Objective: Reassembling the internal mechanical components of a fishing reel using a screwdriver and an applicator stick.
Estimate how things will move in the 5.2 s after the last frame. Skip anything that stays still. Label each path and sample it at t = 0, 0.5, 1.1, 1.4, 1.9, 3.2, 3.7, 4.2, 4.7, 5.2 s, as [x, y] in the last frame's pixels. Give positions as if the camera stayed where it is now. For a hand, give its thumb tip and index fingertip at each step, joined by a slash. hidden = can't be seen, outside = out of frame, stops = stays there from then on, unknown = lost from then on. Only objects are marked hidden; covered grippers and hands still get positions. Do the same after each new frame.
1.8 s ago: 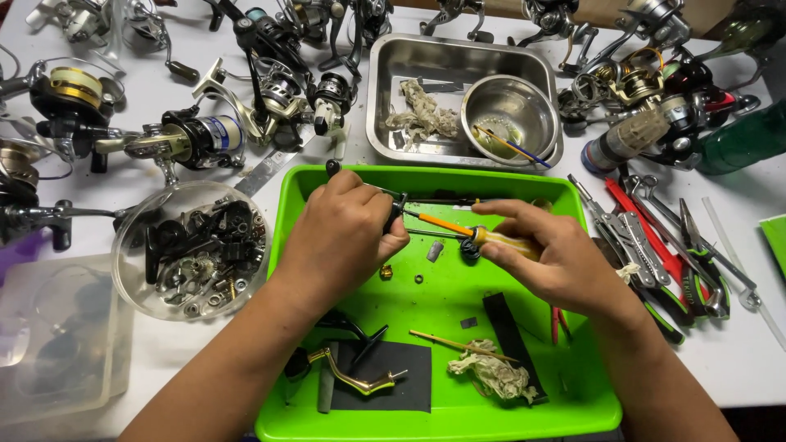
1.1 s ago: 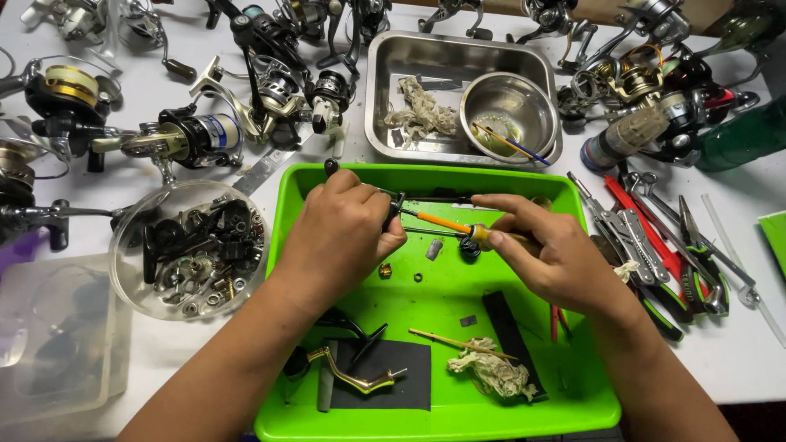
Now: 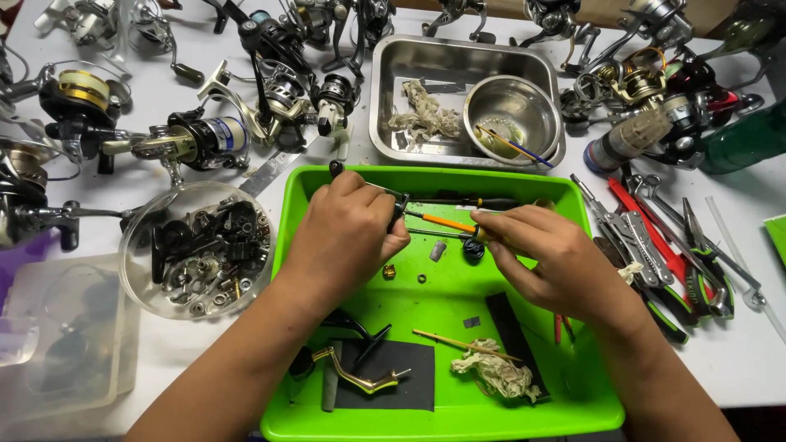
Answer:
yellow-handled screwdriver with orange shaft: [476, 231] [476, 234] [463, 227] [475, 218] hidden hidden hidden [600, 239] [610, 265] [610, 265]
black reel rotor with bail wire: [391, 212] [395, 214] [398, 210] [396, 208] [401, 216] [409, 218] [411, 231] [414, 244] [406, 257] [411, 249]
small black bail arm piece: [402, 203] [406, 205] [407, 206] [404, 203] [411, 208] [417, 210] [424, 219] [435, 232] [435, 237] [435, 243]
left hand: [398, 222]/[385, 212] [402, 222]/[393, 206] [401, 223]/[395, 208] [400, 219]/[395, 202] [403, 226]/[393, 217] [409, 230]/[393, 224] [415, 237]/[407, 221] [422, 248]/[425, 229] [428, 265]/[422, 265] [436, 259]/[425, 266]
right hand: [492, 240]/[472, 220] [494, 244]/[473, 220] [497, 240]/[471, 225] [507, 244]/[475, 215] [501, 297]/[471, 261] [490, 282]/[461, 235] [616, 199]/[595, 158] [610, 190]/[608, 163] [444, 254]/[425, 237] [447, 246]/[434, 236]

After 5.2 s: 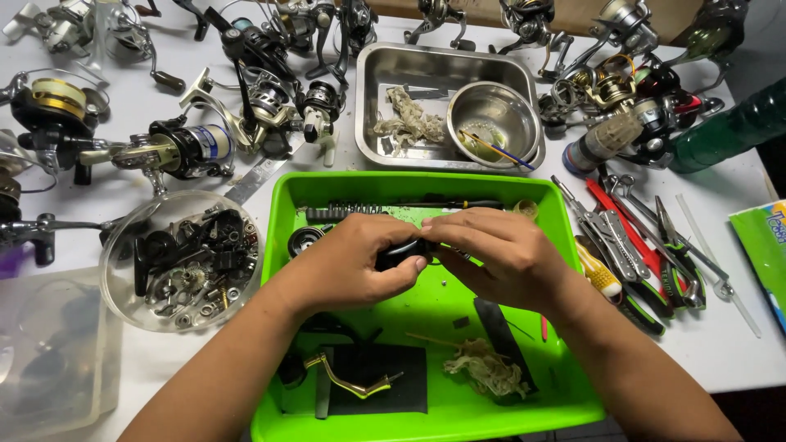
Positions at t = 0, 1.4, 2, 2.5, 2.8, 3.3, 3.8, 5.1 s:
black reel rotor with bail wire: [399, 252] [403, 241] [407, 244] [421, 255] [420, 262] [418, 270] [416, 267] [474, 254]
small black bail arm piece: [422, 244] [439, 228] [433, 218] [430, 222] [428, 226] [425, 226] [425, 219] [388, 183]
left hand: [424, 260]/[414, 268] [432, 252]/[435, 221] [426, 235]/[429, 215] [423, 240]/[438, 214] [422, 234]/[436, 220] [418, 232]/[430, 233] [411, 222]/[425, 216] [384, 189]/[390, 172]
right hand: [434, 247]/[422, 238] [439, 239]/[435, 206] [452, 216]/[437, 216] [449, 219]/[442, 219] [446, 225]/[438, 224] [442, 226]/[433, 226] [443, 223]/[435, 223] [532, 245]/[531, 240]

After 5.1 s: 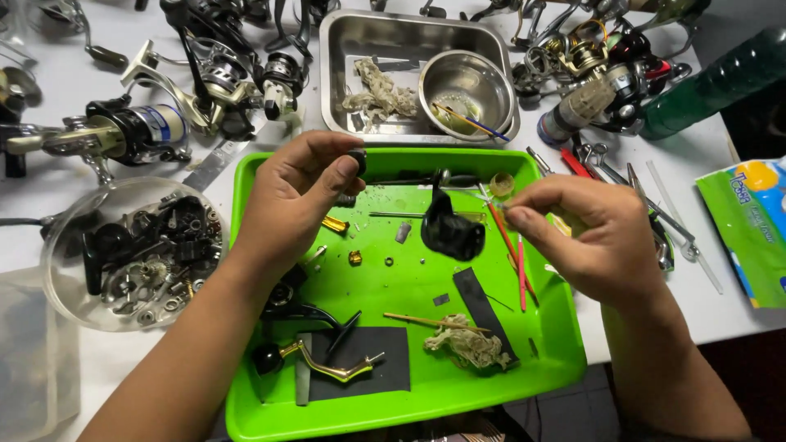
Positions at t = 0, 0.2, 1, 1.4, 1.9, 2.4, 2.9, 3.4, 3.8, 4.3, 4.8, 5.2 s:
black reel rotor with bail wire: [451, 231] [454, 277] [428, 308] stops
small black bail arm piece: [356, 161] [362, 169] [381, 192] [390, 209] [385, 202] [385, 204] [382, 201] [379, 138] [384, 167] stops
screwdriver with clear amber handle: [415, 215] [415, 215] [415, 215] [415, 215] [415, 215] [415, 215] [415, 215] [415, 215] [444, 213] [495, 171] [498, 184] [492, 184]
left hand: [352, 167]/[359, 149] [359, 172]/[364, 154] [375, 197]/[376, 182] [384, 211]/[395, 188] [380, 203]/[389, 178] [384, 214]/[389, 187] [381, 207]/[386, 191] [380, 144]/[383, 129] [384, 170]/[389, 160] [385, 173]/[390, 161] [390, 178]/[398, 167] [384, 174]/[394, 165]
right hand: [508, 219]/[507, 214] [500, 275]/[502, 271] [479, 322]/[470, 307] [412, 214]/[411, 205] [392, 202]/[378, 188] [392, 208]/[383, 194] [508, 173]/[489, 145] [479, 203]/[446, 171] [465, 222]/[473, 217] [517, 194]/[511, 174] [507, 199]/[507, 185] [506, 202]/[498, 186]

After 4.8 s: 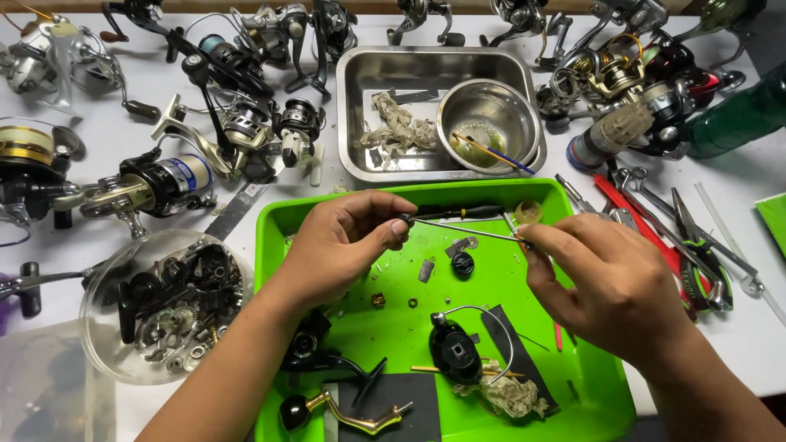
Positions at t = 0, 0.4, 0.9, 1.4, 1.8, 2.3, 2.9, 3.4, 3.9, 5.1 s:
small black bail arm piece: [404, 221] [401, 218] [402, 226] [403, 224] [403, 222] [401, 223] [387, 201] [403, 215] [421, 256] [417, 261]
screwdriver with clear amber handle: [518, 241] [512, 242] [509, 249] [511, 248] [514, 248] [514, 251] [540, 235] [642, 204] [546, 232] [548, 268]
left hand: [405, 227]/[413, 213] [399, 223]/[409, 211] [402, 231]/[412, 216] [402, 228]/[412, 216] [402, 229]/[411, 214] [400, 227]/[410, 213] [385, 209]/[391, 196] [409, 228]/[416, 212] [424, 266]/[442, 244] [413, 265]/[424, 253]
right hand: [530, 248]/[529, 234] [529, 252]/[519, 239] [514, 264]/[510, 240] [518, 264]/[515, 244] [523, 263]/[522, 241] [521, 268]/[521, 246] [553, 246]/[549, 229] [664, 215]/[669, 195] [559, 237]/[562, 216] [457, 271]/[470, 268]

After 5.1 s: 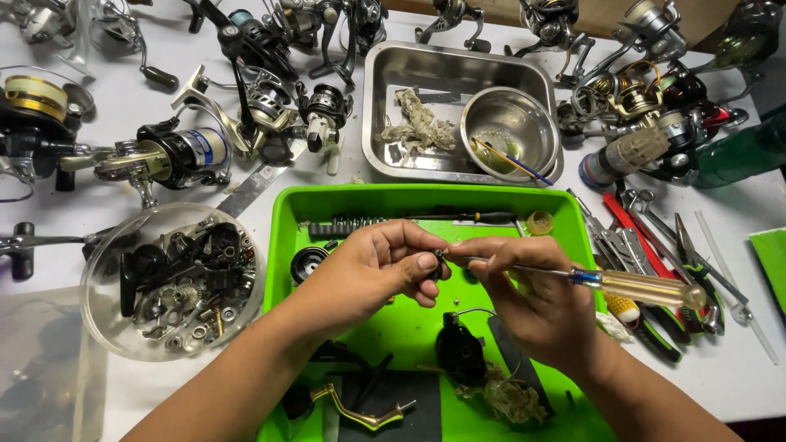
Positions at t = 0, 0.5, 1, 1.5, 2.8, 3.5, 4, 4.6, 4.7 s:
small black bail arm piece: [437, 259] [440, 265] [443, 267] [445, 266] [441, 263] [428, 249] [397, 210] [388, 207] [386, 205]
screwdriver with clear amber handle: [575, 276] [583, 307] [557, 357] [588, 263] [592, 269] [631, 251] [421, 202] [435, 233] [435, 233]
left hand: [434, 262]/[443, 252] [436, 267]/[447, 259] [438, 267]/[446, 260] [439, 267]/[447, 261] [438, 271]/[442, 257] [424, 258]/[429, 246] [401, 221]/[400, 198] [389, 216]/[388, 197] [390, 215]/[387, 194]
right hand: [482, 272]/[498, 269] [480, 281]/[494, 288] [475, 300]/[475, 296] [476, 275]/[501, 267] [479, 274]/[504, 268] [505, 245]/[536, 241] [450, 236]/[442, 216] [508, 201]/[499, 185] [567, 178]/[556, 166]

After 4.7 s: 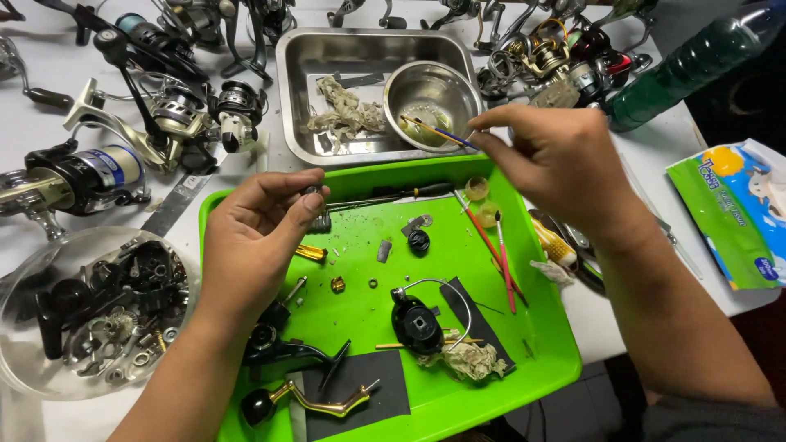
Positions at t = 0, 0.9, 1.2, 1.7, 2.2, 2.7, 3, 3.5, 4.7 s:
small black bail arm piece: [312, 192] [309, 190] [313, 192] [337, 214] [337, 224] [349, 233] [356, 228] [356, 235] [360, 241]
thin yellow applicator stick: [427, 343] [427, 343] [427, 343] [427, 343] [429, 313] [432, 273] [468, 150] [440, 191] [441, 195]
left hand: [317, 200]/[312, 181] [319, 207]/[308, 173] [333, 211]/[313, 175] [347, 233]/[346, 189] [353, 241]/[354, 200] [357, 244]/[366, 223] [364, 249]/[367, 212] [370, 253]/[365, 226] [371, 258]/[364, 233]
right hand: [484, 137]/[470, 126] [422, 112]/[418, 112] [430, 174]/[402, 144] [410, 350]/[409, 349] [405, 346]/[409, 347] [439, 238]/[434, 239] [482, 152]/[465, 152] [412, 210]/[421, 195] [408, 215]/[423, 200]

